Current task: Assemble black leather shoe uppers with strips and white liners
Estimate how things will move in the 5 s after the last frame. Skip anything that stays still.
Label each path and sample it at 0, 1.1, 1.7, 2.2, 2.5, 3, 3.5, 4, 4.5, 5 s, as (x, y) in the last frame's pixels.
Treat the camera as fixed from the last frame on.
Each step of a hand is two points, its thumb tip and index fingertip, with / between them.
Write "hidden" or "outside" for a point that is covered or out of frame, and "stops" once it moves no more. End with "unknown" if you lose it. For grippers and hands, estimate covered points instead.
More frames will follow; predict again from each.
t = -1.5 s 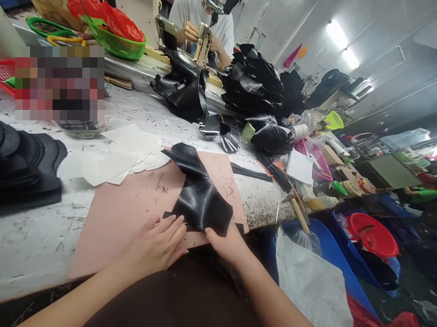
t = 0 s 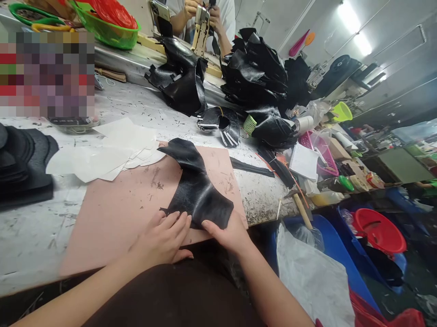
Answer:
black leather shoe upper: (196, 186) (198, 182) (198, 181) (200, 180) (208, 187) (208, 192) (210, 191) (209, 195) stops
black zipper strip: hidden (205, 225) (209, 226) (213, 227) (203, 231) (188, 224) (188, 226) (184, 229) stops
left hand: (195, 246)/(191, 220) (197, 244)/(194, 219) (204, 243)/(203, 221) (207, 240)/(206, 225) (206, 238)/(203, 238) (210, 222)/(203, 221) (211, 226)/(201, 221) (212, 228)/(203, 231) (214, 232)/(203, 236) (214, 236)/(203, 254)
right hand: (207, 218)/(210, 198) (214, 210)/(211, 199) (214, 210)/(213, 199) (218, 212)/(216, 203) (221, 212)/(218, 206) (217, 225)/(214, 213) (217, 223)/(215, 213) (221, 223)/(222, 230) (215, 234)/(215, 231) (217, 234)/(216, 234)

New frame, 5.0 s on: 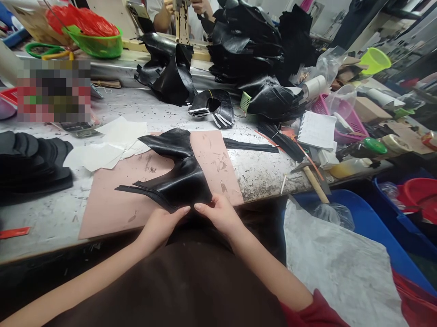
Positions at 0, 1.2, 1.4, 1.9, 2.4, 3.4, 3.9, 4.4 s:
black leather shoe upper: (182, 171) (182, 172) (182, 171) (182, 171) (181, 160) (184, 167) stops
black zipper strip: (163, 202) (164, 205) (163, 204) (163, 203) (170, 200) (189, 208) stops
thin white marking pen: (283, 184) (283, 184) (283, 184) (283, 184) (283, 184) (233, 206) (222, 207) (220, 207)
left hand: (194, 208)/(182, 222) (197, 209)/(193, 206) (195, 208)/(195, 201) (198, 208)/(191, 206) unknown
right hand: (194, 205)/(197, 206) (194, 205)/(196, 206) (198, 209)/(197, 205) (198, 212)/(198, 210) (212, 188)/(211, 185) (220, 204)/(214, 208) (214, 203)/(209, 208) (213, 203)/(210, 209)

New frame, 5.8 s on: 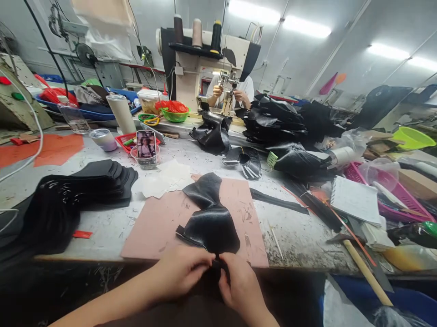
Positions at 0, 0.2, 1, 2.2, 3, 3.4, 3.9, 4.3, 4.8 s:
black leather shoe upper: (210, 215) (210, 216) (205, 252) (205, 250) (207, 273) (218, 274) (222, 281) (223, 282) (231, 283)
black zipper strip: (208, 255) (204, 255) (323, 231) hidden (214, 227) (212, 230) (209, 233) (208, 233) (212, 232)
left hand: (203, 264)/(212, 270) (188, 224)/(186, 217) (178, 268)/(170, 268) unknown
right hand: (231, 270)/(221, 258) (211, 268)/(210, 258) (307, 235)/(309, 237) (188, 212)/(186, 220) (196, 254)/(190, 250) (202, 244)/(208, 253) (204, 244)/(212, 255) (204, 244)/(213, 254) (208, 246)/(213, 251)

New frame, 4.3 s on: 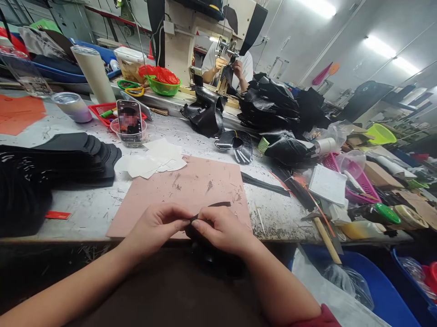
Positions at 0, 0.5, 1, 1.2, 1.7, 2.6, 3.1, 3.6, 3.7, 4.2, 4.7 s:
black leather shoe upper: (213, 256) (221, 257) (223, 256) (223, 259) (222, 260) (222, 255) (229, 255) (226, 253) (226, 253) (223, 256) (221, 254)
black zipper strip: (199, 213) (203, 212) (201, 220) (202, 221) (204, 220) (210, 215) (217, 210) (217, 216) (219, 213) (220, 215) (222, 210)
left hand: (190, 223)/(192, 220) (195, 223)/(195, 225) (193, 224)/(198, 225) (198, 226)/(197, 230) (198, 228)/(201, 232) (209, 225)/(201, 233) (209, 227)/(209, 233) (212, 227)/(205, 232) (212, 226)/(207, 231) (212, 226)/(208, 229) (216, 223)/(210, 223)
right hand: (195, 223)/(204, 232) (199, 225)/(204, 230) (203, 224)/(208, 226) (204, 226)/(208, 227) (206, 223)/(210, 226) (214, 221)/(218, 226) (216, 219)/(219, 229) (223, 221)/(225, 223) (223, 220)/(225, 224) (227, 223)/(230, 226) (222, 223)/(224, 225)

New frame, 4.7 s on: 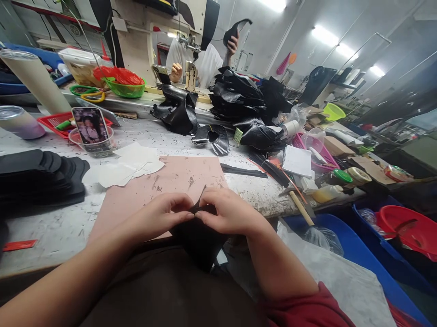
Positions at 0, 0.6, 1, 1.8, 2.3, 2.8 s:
black leather shoe upper: (202, 242) (201, 241) (195, 236) (194, 239) (194, 239) (197, 240)

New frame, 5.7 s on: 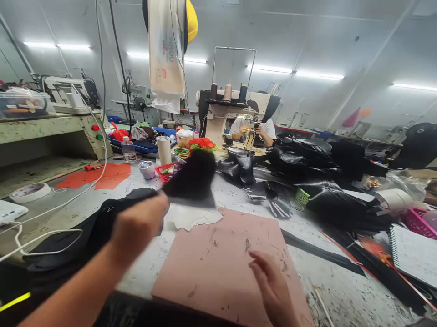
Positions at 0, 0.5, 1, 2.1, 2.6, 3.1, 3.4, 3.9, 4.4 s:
black leather upper with white tape: (183, 184) (213, 286) stops
white liner piece: hidden (191, 213) (181, 213) (194, 216) (191, 215) (192, 216) (192, 217) (195, 214) (196, 213)
left hand: (161, 213)/(162, 213) (180, 225)/(182, 228) (166, 222)/(172, 221) (205, 224)/(207, 224) (206, 229)/(206, 230) (206, 232)/(208, 233) (205, 234)/(206, 240) (208, 233)/(210, 241) (208, 234)/(212, 242)
right hand: (255, 265)/(250, 258) (230, 234)/(227, 233) (178, 224)/(178, 222) (210, 215)/(207, 222) (208, 231)/(201, 228) (208, 234)/(205, 232) (208, 235)/(208, 238) (214, 235)/(208, 236) (217, 236)/(212, 239)

